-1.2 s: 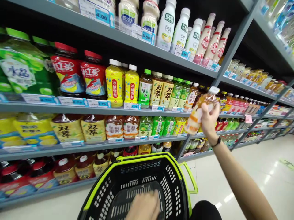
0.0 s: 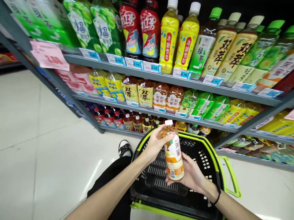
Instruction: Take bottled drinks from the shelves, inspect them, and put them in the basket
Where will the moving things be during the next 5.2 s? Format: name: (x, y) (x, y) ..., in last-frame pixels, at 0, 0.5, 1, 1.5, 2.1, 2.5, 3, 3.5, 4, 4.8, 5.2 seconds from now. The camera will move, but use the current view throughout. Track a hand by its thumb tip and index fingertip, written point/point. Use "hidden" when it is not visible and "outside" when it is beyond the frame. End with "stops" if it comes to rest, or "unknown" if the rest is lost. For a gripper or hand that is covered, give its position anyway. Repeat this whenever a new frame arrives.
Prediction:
jasmine honey tea bottle with orange and white label: (173, 152) (172, 156) (173, 159) (173, 159) (174, 160) (172, 158) (170, 157) (169, 157) (164, 155) (168, 150) (167, 149)
left hand: (175, 136)/(172, 125) (168, 135)/(168, 127) (170, 140)/(169, 129) (172, 141)/(171, 130) (173, 141)/(173, 131) (168, 137)/(171, 129) (159, 131)/(169, 126) (161, 131)/(168, 130) (153, 124)/(161, 127) (159, 128)/(164, 126) (159, 129)/(165, 127)
right hand: (182, 152)/(168, 164) (182, 163)/(169, 170) (182, 167)/(170, 172) (182, 167)/(168, 174) (184, 166)/(169, 173) (180, 173)/(170, 168) (175, 176)/(172, 165) (173, 178)/(173, 173) (183, 169)/(170, 162) (179, 173)/(177, 160) (183, 163)/(171, 164)

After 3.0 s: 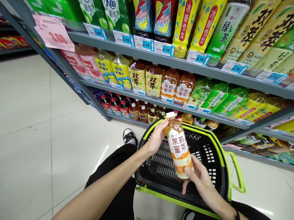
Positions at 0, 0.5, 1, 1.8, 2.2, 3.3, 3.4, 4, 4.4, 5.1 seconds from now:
jasmine honey tea bottle with orange and white label: (179, 147) (179, 148) (173, 145) (177, 141) (176, 139) (176, 143) (177, 144) (177, 145) (175, 143) (175, 143)
left hand: (170, 120)/(179, 115) (171, 120)/(179, 120) (162, 113)/(170, 116) (168, 117)/(173, 116) (168, 118)/(174, 117) (170, 120)/(174, 119) (171, 120)/(174, 119) (172, 121)/(175, 120) (170, 119)/(171, 120) (171, 120)/(174, 118)
right hand: (183, 167)/(180, 156) (182, 168)/(180, 163) (193, 161)/(179, 153) (188, 164)/(185, 151) (192, 154)/(179, 155) (182, 168)/(186, 160) (182, 170)/(188, 160) (179, 172)/(190, 154) (190, 155)/(180, 152) (182, 166)/(181, 153)

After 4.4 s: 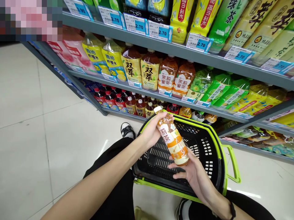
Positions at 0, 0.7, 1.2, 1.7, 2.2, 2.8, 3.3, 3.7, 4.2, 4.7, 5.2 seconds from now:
jasmine honey tea bottle with orange and white label: (172, 137) (173, 137) (172, 138) (172, 139) (173, 137) (173, 138) (174, 138) (175, 139) (173, 139) (175, 139) (179, 138)
right hand: (188, 150)/(178, 146) (180, 160)/(178, 148) (177, 162)/(178, 149) (177, 162)/(179, 149) (177, 163)/(182, 148) (177, 165)/(185, 150) (177, 165)/(187, 148) (179, 162)/(188, 147) (178, 163)/(186, 145) (182, 161)/(181, 149) (192, 155)/(183, 156)

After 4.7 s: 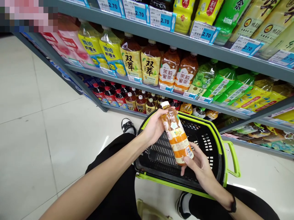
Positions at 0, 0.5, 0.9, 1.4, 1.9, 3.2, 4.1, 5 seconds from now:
jasmine honey tea bottle with orange and white label: (177, 134) (181, 134) (184, 133) (184, 134) (183, 136) (180, 130) (179, 131) (182, 130)
left hand: (168, 110)/(176, 108) (171, 112)/(175, 112) (175, 111)/(178, 110) (176, 112)/(178, 112) (177, 113)/(179, 112) (171, 107)/(174, 103) (172, 108)/(173, 104) (173, 108)/(175, 106)
right hand: (184, 156)/(183, 144) (195, 151)/(185, 151) (200, 146)/(184, 154) (202, 147)/(185, 158) (197, 154)/(184, 159) (186, 152)/(186, 141) (197, 143)/(181, 144) (198, 140)/(183, 145)

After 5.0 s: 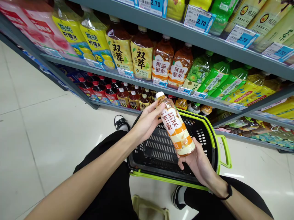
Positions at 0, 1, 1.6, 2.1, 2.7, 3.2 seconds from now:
jasmine honey tea bottle with orange and white label: (176, 125) (179, 123) (181, 123) (184, 123) (187, 123) (176, 126)
right hand: (192, 136)/(178, 141) (196, 139)/(180, 142) (198, 138)/(181, 142) (198, 137)/(185, 144) (199, 137)/(182, 142) (187, 147)/(182, 142)

